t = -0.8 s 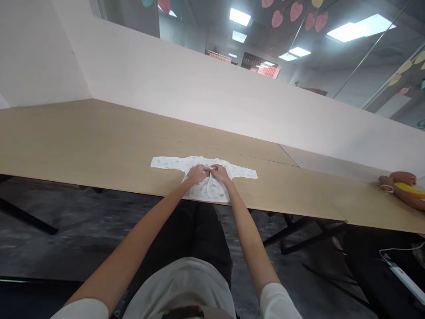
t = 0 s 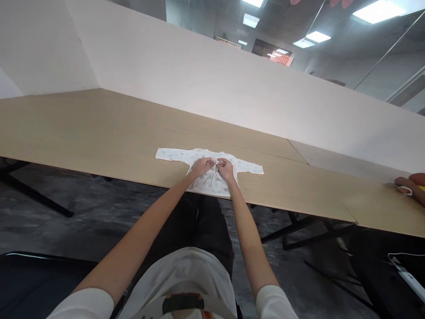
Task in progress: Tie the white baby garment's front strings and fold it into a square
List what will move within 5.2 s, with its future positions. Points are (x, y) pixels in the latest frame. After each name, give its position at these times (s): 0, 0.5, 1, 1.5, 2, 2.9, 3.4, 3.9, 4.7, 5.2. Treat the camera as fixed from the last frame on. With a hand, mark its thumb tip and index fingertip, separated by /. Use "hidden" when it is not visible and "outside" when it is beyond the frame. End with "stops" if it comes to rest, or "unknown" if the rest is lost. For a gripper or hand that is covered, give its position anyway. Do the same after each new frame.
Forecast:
left hand: (213, 164)/(215, 164) (212, 164)/(215, 163) (213, 164)/(214, 165) (212, 163)/(213, 164) (212, 163)/(213, 165) (209, 163)/(213, 162) (208, 166)/(210, 167) (213, 175)/(215, 175) stops
right hand: (218, 165)/(216, 160) (218, 165)/(214, 161) (217, 166)/(214, 161) (218, 166)/(216, 161) (217, 166)/(216, 162) (217, 165)/(214, 164) (215, 167)/(212, 166) (218, 175)/(216, 168) stops

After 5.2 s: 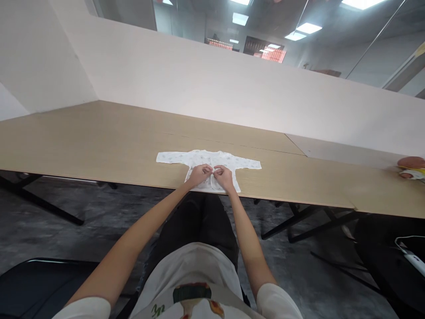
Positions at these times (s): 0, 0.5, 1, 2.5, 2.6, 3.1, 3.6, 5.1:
white patterned baby garment: (212, 172) (212, 172) (213, 172) (211, 171) (211, 172) (209, 150) (209, 163) (210, 165)
left hand: (212, 172)/(212, 171) (212, 173)/(212, 173) (210, 174)/(213, 172) (189, 154)/(189, 153) (184, 156)/(184, 155) (178, 129)/(174, 127) (174, 161)/(171, 162) (159, 164)/(156, 159)
right hand: (215, 173)/(213, 169) (216, 174)/(213, 170) (218, 175)/(214, 172) (231, 156)/(229, 156) (233, 158)/(233, 157) (244, 139)/(245, 139) (247, 162)/(244, 164) (247, 158)/(245, 154)

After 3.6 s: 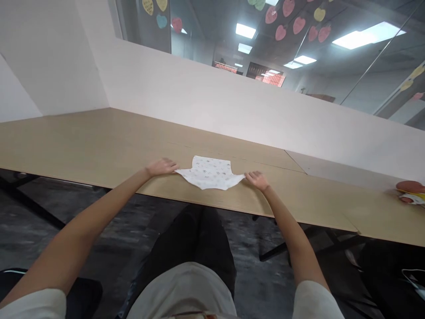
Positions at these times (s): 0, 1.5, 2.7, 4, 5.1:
left hand: (177, 170)/(174, 171) (162, 172)/(159, 167) (163, 166)/(160, 165) (189, 188)/(193, 190) (194, 166)/(196, 165)
right hand: (248, 176)/(245, 177) (249, 172)/(247, 167) (177, 240)/(172, 237) (237, 199)/(230, 194) (236, 171)/(232, 171)

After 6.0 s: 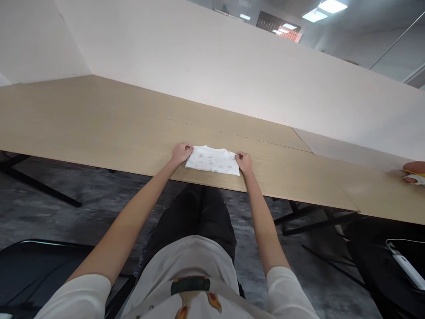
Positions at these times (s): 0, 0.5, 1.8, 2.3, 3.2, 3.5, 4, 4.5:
left hand: (192, 148)/(193, 149) (193, 148)/(194, 148) (187, 144)/(191, 147) (187, 146)/(189, 146) (188, 147)/(189, 146) (188, 146)/(189, 146) (185, 146)/(185, 145) (179, 141)/(182, 143)

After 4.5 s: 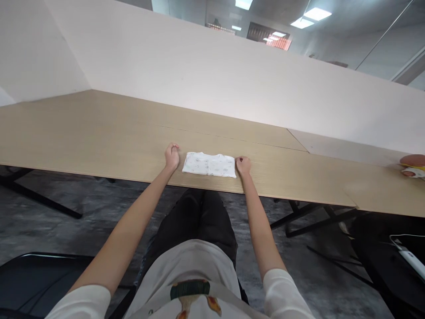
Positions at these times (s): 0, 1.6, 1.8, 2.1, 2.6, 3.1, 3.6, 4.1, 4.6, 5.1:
left hand: (175, 147)/(178, 149) (177, 148)/(179, 150) (178, 148)/(180, 149) (178, 150)/(181, 149) (174, 149)/(179, 147) (175, 151)/(180, 146) (177, 150)/(180, 147) (179, 148)/(181, 147) (183, 148)/(184, 148) (185, 150)/(186, 151)

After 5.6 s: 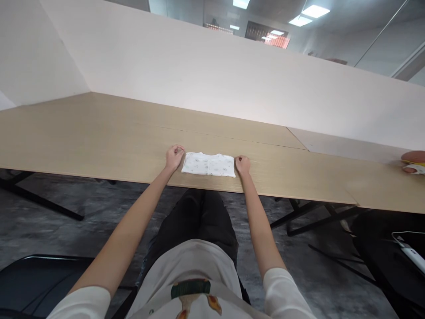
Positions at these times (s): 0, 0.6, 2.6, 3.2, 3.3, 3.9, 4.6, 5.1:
left hand: (182, 152)/(183, 151) (184, 152)/(187, 152) (165, 144)/(159, 141) (209, 152)/(209, 153) (209, 152)/(209, 153) (208, 152)/(210, 152) (210, 151)/(212, 153) (209, 158)/(210, 160)
right hand: (239, 159)/(235, 160) (230, 159)/(230, 159) (259, 158)/(258, 154) (215, 152)/(211, 152) (215, 152)/(211, 152) (215, 152)/(212, 153) (215, 151)/(216, 147) (215, 158)/(211, 156)

